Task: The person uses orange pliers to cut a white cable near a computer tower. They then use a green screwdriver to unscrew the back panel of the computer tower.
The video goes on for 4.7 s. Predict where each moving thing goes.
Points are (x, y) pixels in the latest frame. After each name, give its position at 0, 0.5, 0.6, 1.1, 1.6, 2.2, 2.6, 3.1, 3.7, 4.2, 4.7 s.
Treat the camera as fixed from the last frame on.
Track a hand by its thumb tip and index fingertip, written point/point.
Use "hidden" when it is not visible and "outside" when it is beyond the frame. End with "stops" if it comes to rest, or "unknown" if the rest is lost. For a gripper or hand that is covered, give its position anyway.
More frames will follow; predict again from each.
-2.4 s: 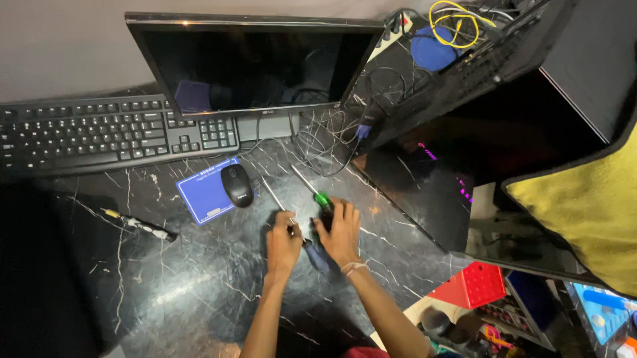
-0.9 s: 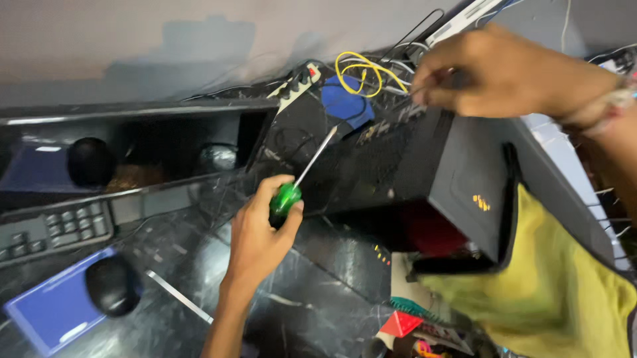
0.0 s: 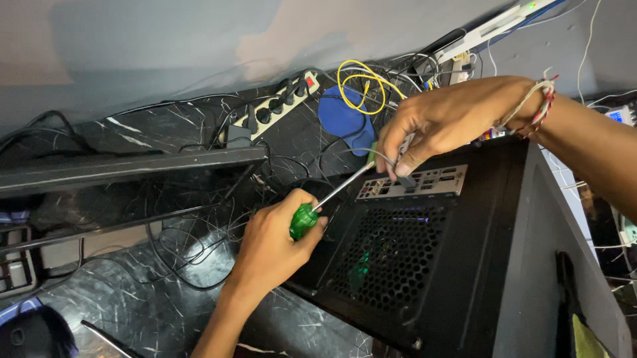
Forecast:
green and black screwdriver: (309, 214) (300, 214) (296, 215) (286, 217) (285, 215) (283, 220) (277, 223) (273, 228) (243, 249) (230, 320) outside
gray USB plug with thin cord: (406, 181) (406, 181) (406, 182) (408, 181) (351, 119) hidden hidden hidden (295, 149) (334, 303) hidden
left hand: (321, 221)/(312, 214) (315, 221)/(304, 216) (312, 222)/(301, 217) (301, 224)/(292, 216) (299, 222)/(290, 214) (296, 229)/(290, 217) (292, 231)/(285, 221) (289, 236)/(283, 225) (260, 259)/(251, 248) (236, 350)/(232, 294) outside
right hand: (396, 177)/(392, 184) (393, 177)/(405, 186) (392, 177)/(406, 185) (395, 175)/(408, 182) (352, 134)/(350, 132) (331, 185)/(334, 181) (330, 183)/(341, 177) (329, 182)/(334, 178) (298, 165)/(293, 149) (307, 333)/(316, 313) outside

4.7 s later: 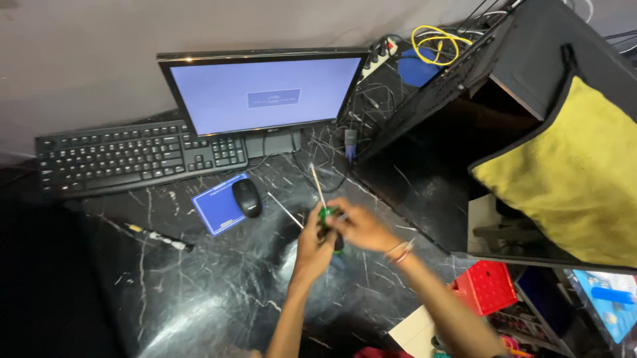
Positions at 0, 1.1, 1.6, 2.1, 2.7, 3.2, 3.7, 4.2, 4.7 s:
green and black screwdriver: (324, 212) (292, 247) stops
black computer tower: (508, 149) (508, 149) (508, 149) (512, 162) (534, 167) (550, 180) (569, 185) (469, 152) (469, 152)
left hand: (335, 233)/(324, 204) (360, 218)/(362, 215) (338, 181)/(352, 186) (342, 175)/(363, 174) (347, 198)/(363, 197) (352, 229)/(366, 226) (356, 227)/(368, 227) (365, 235)/(372, 237) (345, 238)/(348, 237)
right hand: (331, 221)/(324, 208) (371, 231)/(369, 221) (452, 261)/(434, 251) (475, 258)/(437, 247) (496, 248)/(462, 245) (503, 242)/(466, 240) (493, 241)/(463, 234) (425, 249)/(421, 254) (367, 243)/(363, 243)

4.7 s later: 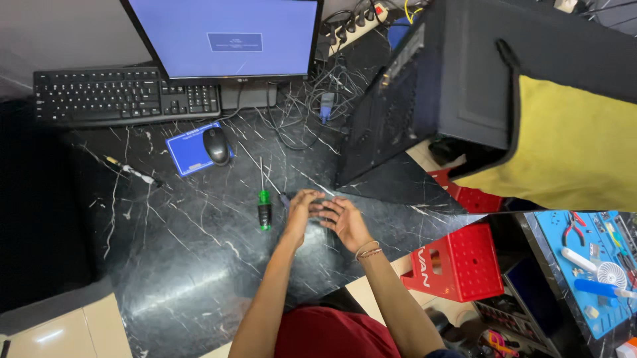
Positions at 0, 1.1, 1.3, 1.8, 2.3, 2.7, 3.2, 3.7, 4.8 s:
green and black screwdriver: (264, 197) (264, 197) (264, 197) (264, 197) (263, 184) (256, 198) (287, 198) (293, 193) (295, 187)
blue-handled screwdriver: (280, 194) (280, 194) (280, 194) (280, 194) (280, 188) (277, 191) (268, 188) stops
left hand: (316, 194)/(321, 194) (347, 134)/(345, 139) (346, 134)/(343, 140) (309, 136)/(307, 134) (281, 190)/(278, 187) (263, 207)/(252, 187) (291, 207)/(294, 187) (283, 201)/(283, 184) (284, 194)/(283, 181)
right hand: (337, 199)/(333, 200) (326, 169)/(325, 169) (326, 172)/(326, 170) (320, 171)/(320, 169) (286, 212)/(289, 199) (286, 206)/(288, 197) (314, 181)/(310, 186) (320, 186)/(323, 185) (323, 186)/(325, 183)

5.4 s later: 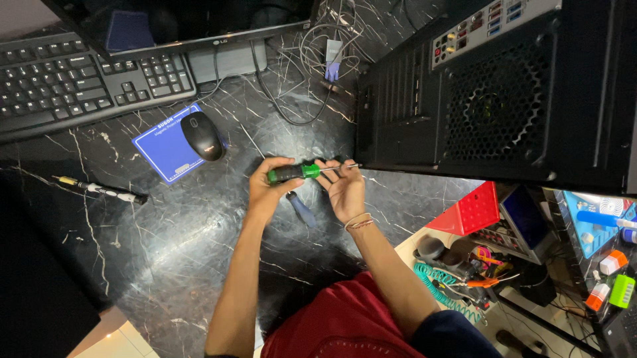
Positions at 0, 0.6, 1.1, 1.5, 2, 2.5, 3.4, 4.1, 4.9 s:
green and black screwdriver: (311, 171) (311, 165) (311, 165) (309, 165) (309, 165) (308, 166) (308, 163) (302, 163) (357, 160)
left hand: (303, 183)/(289, 160) (300, 167)/(285, 152) (301, 175)/(288, 159) (288, 158)/(281, 156) (295, 176)/(283, 162) (289, 163)/(277, 156) (287, 162)/(277, 152) (280, 166)/(272, 152) (299, 178)/(284, 144)
right hand: (343, 164)/(345, 163) (345, 161)/(340, 160) (345, 161)/(340, 158) (345, 162)/(340, 158) (346, 162)/(340, 157) (346, 163)/(341, 157) (359, 162)/(352, 161) (349, 161)/(345, 157) (487, 176)/(472, 149)

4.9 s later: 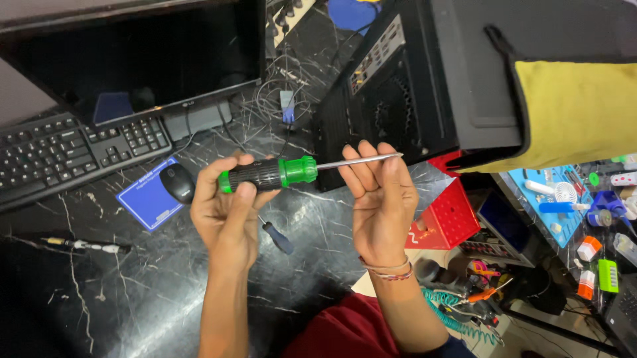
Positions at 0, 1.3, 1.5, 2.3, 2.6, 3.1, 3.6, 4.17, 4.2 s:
green and black screwdriver: (297, 170) (319, 158) (320, 158) (320, 161) (265, 185) (275, 207) (279, 202) (279, 195) (279, 195)
left hand: (246, 187)/(233, 163) (280, 179)/(243, 143) (277, 175)/(251, 139) (269, 171)/(252, 142) (229, 196)/(215, 180) (254, 211)/(241, 203) (257, 207)/(247, 197) (255, 192)/(247, 182) (255, 193)/(245, 181)
right hand: (393, 163)/(380, 147) (397, 159)/(385, 145) (398, 160)/(385, 145) (396, 161)/(383, 147) (324, 174)/(316, 169) (311, 200)/(308, 199) (316, 195)/(313, 191) stops

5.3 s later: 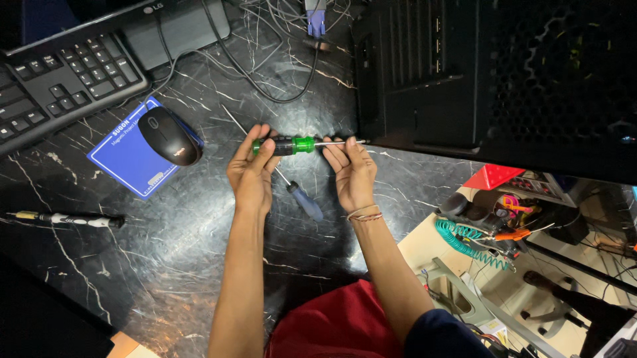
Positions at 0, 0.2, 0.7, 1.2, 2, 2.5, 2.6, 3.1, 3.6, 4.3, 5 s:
green and black screwdriver: (304, 144) (304, 146) (287, 88) (287, 40) (290, 34) (290, 32) (290, 35) (290, 35) outside outside outside
left hand: (272, 141)/(259, 126) (272, 142)/(259, 128) (256, 96)/(237, 83) (254, 38)/(236, 29) (259, 28)/(241, 15) (251, 19)/(241, 21) (250, 24)/(240, 22) (248, 25)/(241, 27) outside outside outside
right hand: (350, 138)/(343, 144) (349, 138)/(343, 145) (337, 69)/(334, 75) (340, 31)/(337, 34) (345, 30)/(340, 34) (345, 30)/(340, 29) (345, 31)/(340, 29) (344, 32)/(339, 30) outside outside outside

